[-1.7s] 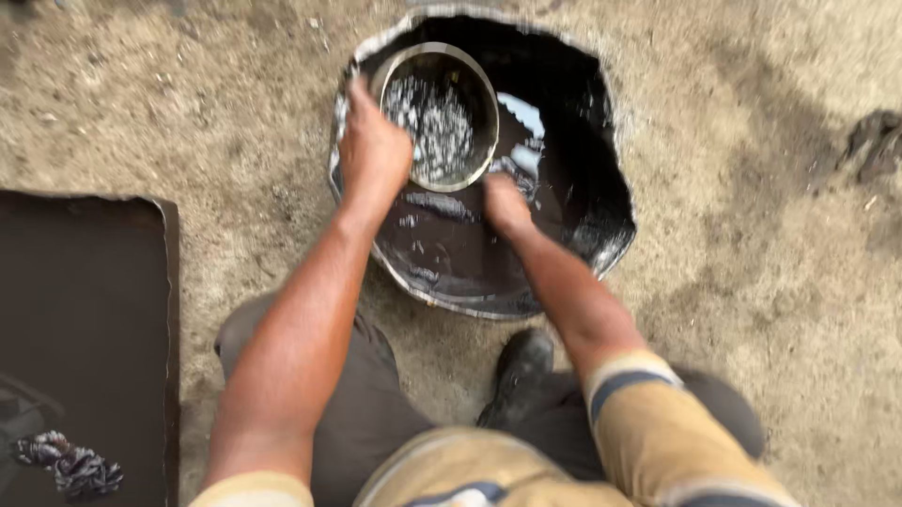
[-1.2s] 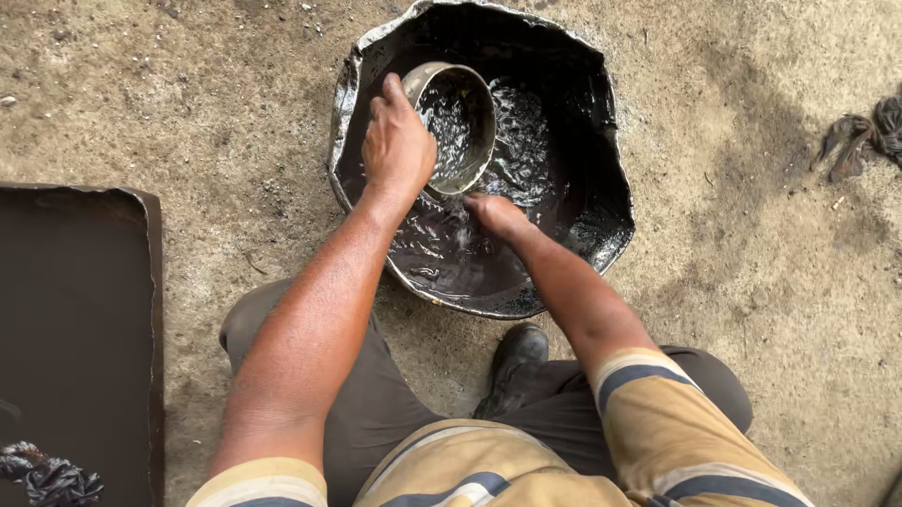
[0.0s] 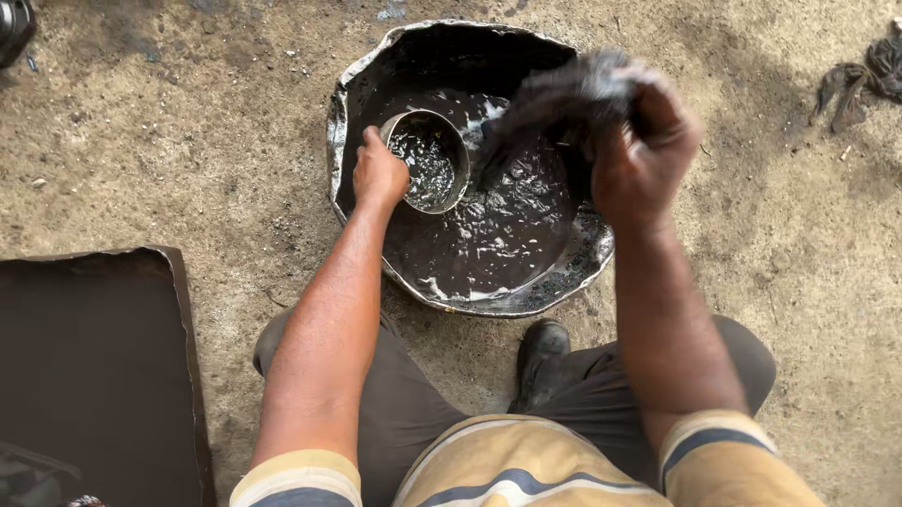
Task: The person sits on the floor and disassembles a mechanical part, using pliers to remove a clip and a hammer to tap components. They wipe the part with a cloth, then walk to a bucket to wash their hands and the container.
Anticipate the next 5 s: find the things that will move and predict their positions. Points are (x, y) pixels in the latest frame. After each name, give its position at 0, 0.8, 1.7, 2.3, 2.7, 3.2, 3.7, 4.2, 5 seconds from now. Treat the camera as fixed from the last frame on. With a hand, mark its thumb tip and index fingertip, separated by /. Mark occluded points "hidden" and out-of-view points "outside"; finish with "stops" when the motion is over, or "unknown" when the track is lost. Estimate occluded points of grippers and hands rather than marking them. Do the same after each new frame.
round steel bowl: (424, 162) (467, 150) (470, 135) (446, 124) (434, 129) (437, 136) (465, 144) (452, 132) (430, 126)
dark oil-soaked rag: (557, 101) (451, 135) (438, 146) (513, 102) (534, 171) (484, 232) stops
left hand: (388, 160)/(372, 127) (423, 125)/(413, 108) (421, 128)/(421, 93) (400, 118)/(390, 75) (394, 118)/(383, 79) (398, 131)/(385, 83) (426, 138)/(415, 100) (407, 124)/(394, 85) (383, 121)/(363, 81)
right hand: (603, 104)/(603, 86) (462, 169)/(436, 153) (461, 154)/(437, 124) (561, 82)/(551, 60) (551, 161)/(553, 158) (452, 136)/(458, 130) (445, 162)/(455, 155) (462, 121)/(454, 116) (465, 215)/(457, 206)

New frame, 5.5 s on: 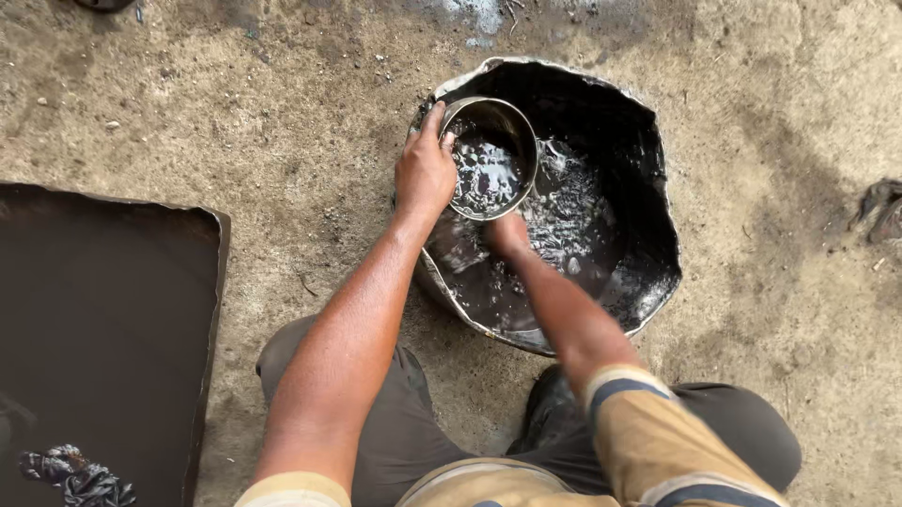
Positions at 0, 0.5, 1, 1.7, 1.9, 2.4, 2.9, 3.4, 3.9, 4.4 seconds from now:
round steel bowl: (488, 158) (491, 161) (517, 161) (523, 164) (517, 153) (496, 140) (492, 143) (491, 144) (495, 146) (500, 150)
handful of small metal parts: hidden (561, 201) (554, 192) (544, 180) (547, 186) hidden hidden hidden (533, 221) (560, 206)
left hand: (450, 135)/(440, 100) (465, 142)/(457, 101) (487, 143)/(487, 109) (482, 139)/(489, 104) (482, 137)/(488, 92) (452, 129)/(454, 98) (456, 129)/(448, 85) (455, 126)/(451, 85) (457, 124)/(456, 85) (465, 128)/(464, 91)
right hand: (496, 228)/(499, 226) (573, 155)/(564, 174) (498, 168)/(504, 169) (549, 149)/(531, 148) (549, 154)/(531, 151) (544, 190)/(540, 189) (536, 199)/(538, 199) (513, 227)/(508, 217) (545, 191)/(527, 197) (564, 168)/(567, 186)

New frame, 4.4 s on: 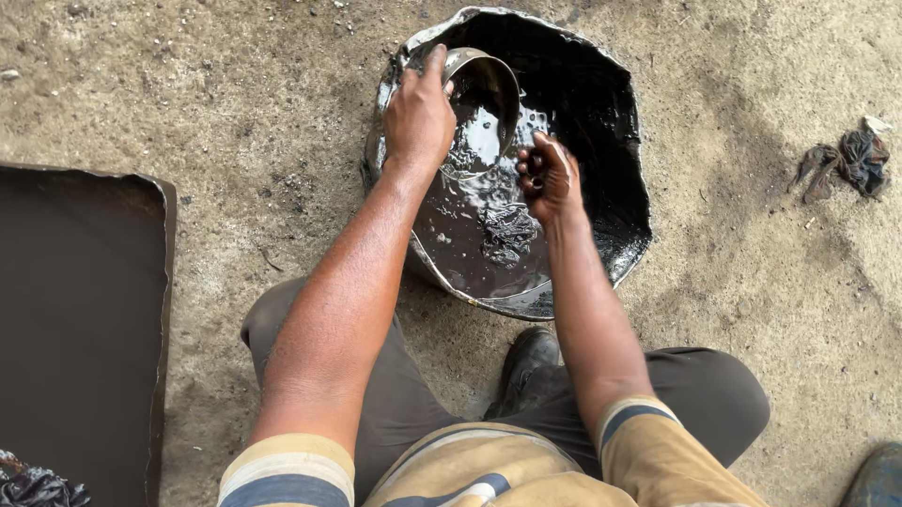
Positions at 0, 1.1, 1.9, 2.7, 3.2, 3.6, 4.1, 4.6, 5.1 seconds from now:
round steel bowl: (472, 113) (496, 117) (500, 114) (472, 113) (461, 93) (466, 98) (468, 104) (470, 98) (464, 88)
handful of small metal parts: (534, 172) hidden hidden (519, 138) (495, 194) (492, 195) (488, 196) (485, 197) (501, 175)
left hand: (434, 87)/(433, 46) (451, 91)/(451, 51) (458, 97)/(449, 51) (427, 89)/(429, 39) (405, 71)/(396, 21) (408, 78)/(402, 21) (419, 72)/(412, 23) (416, 74)/(412, 23) (406, 66)/(399, 13)
right hand: (539, 132)/(541, 150) (466, 145)/(481, 142) (491, 147)/(502, 117) (530, 123)/(526, 117) (483, 190)/(484, 184) (479, 190)/(477, 175) (485, 196)/(475, 188) (484, 180)/(479, 178) (508, 160)/(506, 139)

